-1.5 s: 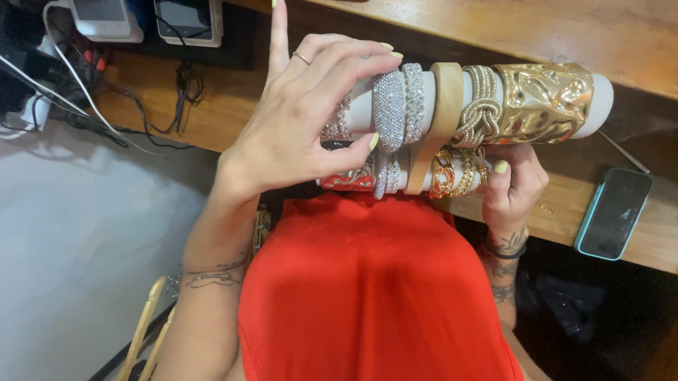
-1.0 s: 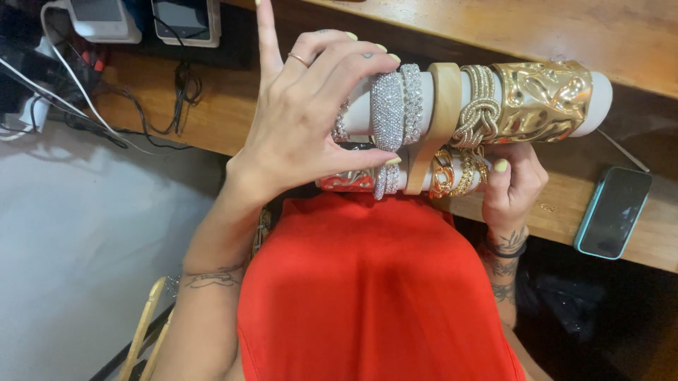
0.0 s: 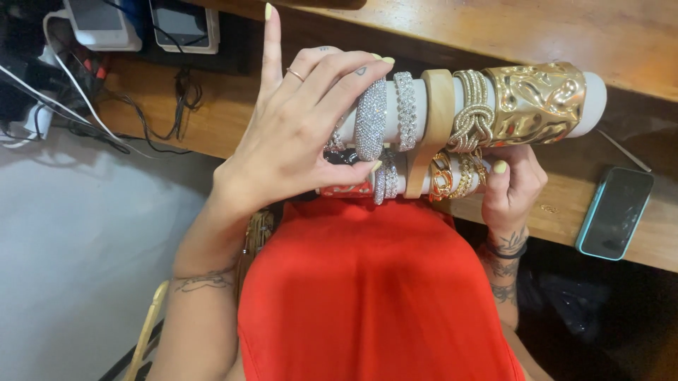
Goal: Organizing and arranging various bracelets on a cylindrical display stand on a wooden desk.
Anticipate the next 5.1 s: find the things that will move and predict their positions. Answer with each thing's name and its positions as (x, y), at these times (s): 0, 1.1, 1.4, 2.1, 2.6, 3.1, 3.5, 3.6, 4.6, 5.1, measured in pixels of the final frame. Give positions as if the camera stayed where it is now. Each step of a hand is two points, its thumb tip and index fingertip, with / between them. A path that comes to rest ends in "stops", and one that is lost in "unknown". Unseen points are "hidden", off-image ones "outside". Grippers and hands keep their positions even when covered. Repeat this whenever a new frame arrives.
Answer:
left hand: (383, 159)/(387, 63) (384, 128)/(376, 58) (390, 125)/(378, 60) (394, 129)/(379, 64) (389, 122)/(380, 61) (395, 129)/(379, 61) (391, 125)/(382, 61) (390, 127)/(382, 61) (381, 176)/(397, 72) (366, 165)/(384, 132)

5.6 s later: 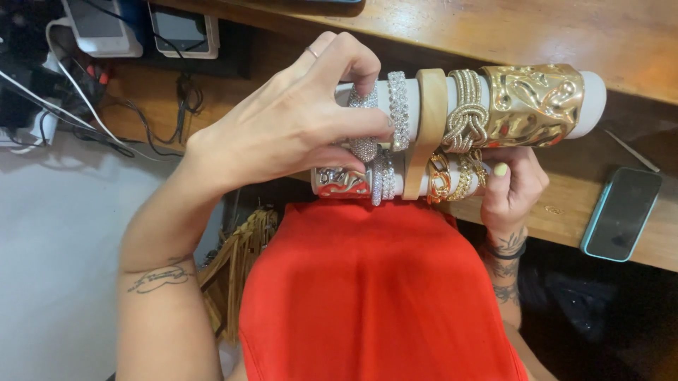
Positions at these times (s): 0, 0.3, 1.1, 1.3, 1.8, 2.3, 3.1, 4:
left hand: (360, 159)/(376, 131) (363, 157)/(377, 130) (377, 171)/(366, 103) (382, 171)/(371, 96) (375, 165)/(376, 92) (406, 177)/(406, 72) (419, 171)/(443, 79) (256, 40)/outside

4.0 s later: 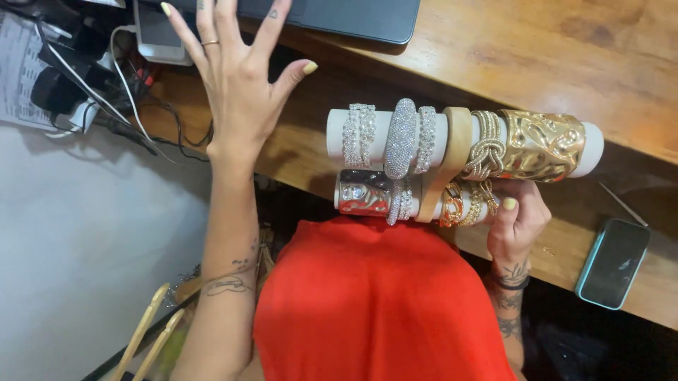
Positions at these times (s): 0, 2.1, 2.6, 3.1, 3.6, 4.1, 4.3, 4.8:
right hand: (512, 201)/(496, 188) (508, 200)/(492, 191) (509, 200)/(494, 191) (508, 206)/(494, 194) (487, 218)/(494, 194) (495, 217)/(496, 194) stops

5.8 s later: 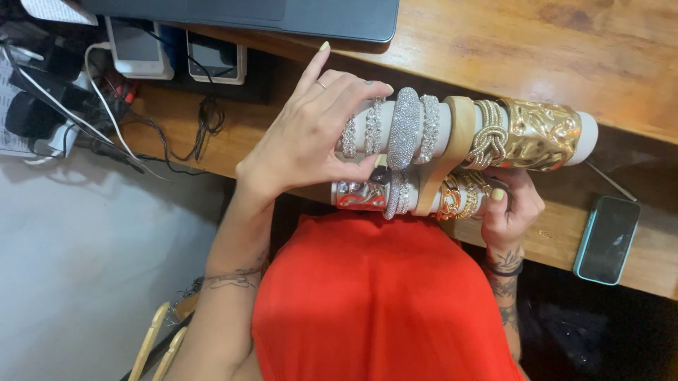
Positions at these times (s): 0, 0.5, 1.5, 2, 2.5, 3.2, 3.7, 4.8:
left hand: (379, 156)/(387, 95) (366, 154)/(394, 96) (365, 151)/(389, 95) (367, 149)/(386, 92) (365, 145)/(376, 95) (363, 158)/(390, 87) (363, 159)/(383, 100) (339, 164)/(341, 114)

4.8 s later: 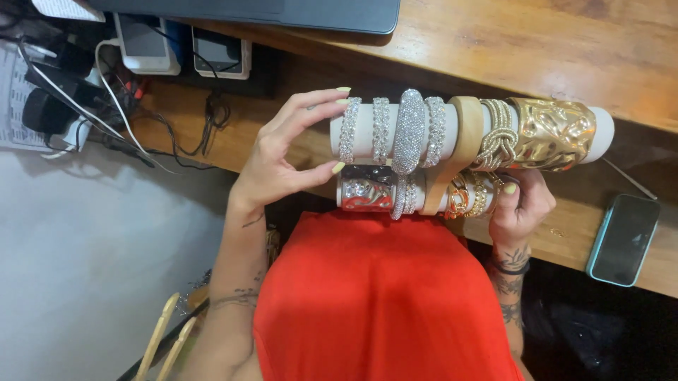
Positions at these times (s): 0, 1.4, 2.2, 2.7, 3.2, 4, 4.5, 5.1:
left hand: (342, 160)/(343, 108) (369, 177)/(357, 103) (356, 31)/outside (403, 20)/outside (409, 14)/outside (360, 188)/(363, 119) (363, 176)/(350, 99) (368, 171)/(363, 116)

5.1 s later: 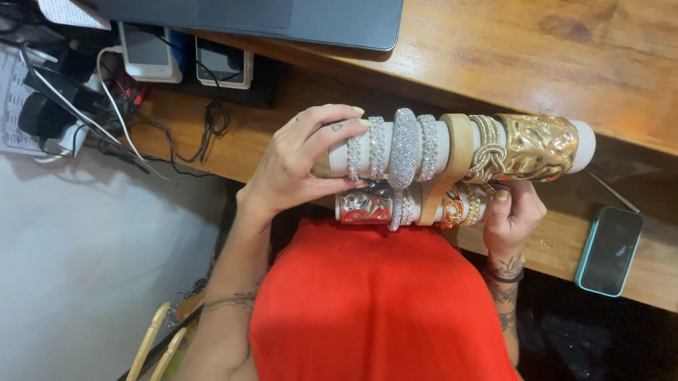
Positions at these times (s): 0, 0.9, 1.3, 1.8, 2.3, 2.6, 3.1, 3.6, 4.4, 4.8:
narrow crystal bracelet: (377, 148) (377, 148) (377, 148) (375, 149) (371, 150) (371, 148) (362, 138) (359, 133) stops
wide hammered gold cuff: (537, 148) (537, 148) (537, 148) (537, 148) (537, 148) (537, 148) (524, 143) (530, 141) (538, 147) (538, 147)
two-tier bracelet display stand: (456, 165) (453, 167) (455, 167) (454, 164) (449, 163) (451, 166) (440, 159) stops
left hand: (367, 180)/(364, 126) (368, 199)/(362, 115) (373, 200)/(363, 118) (382, 178)/(380, 125) (376, 175)/(381, 127) (375, 173)/(384, 123) (356, 159)/(372, 111) (366, 166)/(368, 107) (350, 230)/(342, 195) (379, 252)/(378, 227)
right hand: (506, 192)/(500, 185) (505, 191)/(498, 185) (504, 193)/(499, 187) (503, 194)/(498, 187) (516, 214)/(502, 179) (578, 234)/(603, 191) (507, 181)/(554, 128) (467, 183)/(511, 127) (514, 260)/(528, 244) (562, 219)/(491, 174)

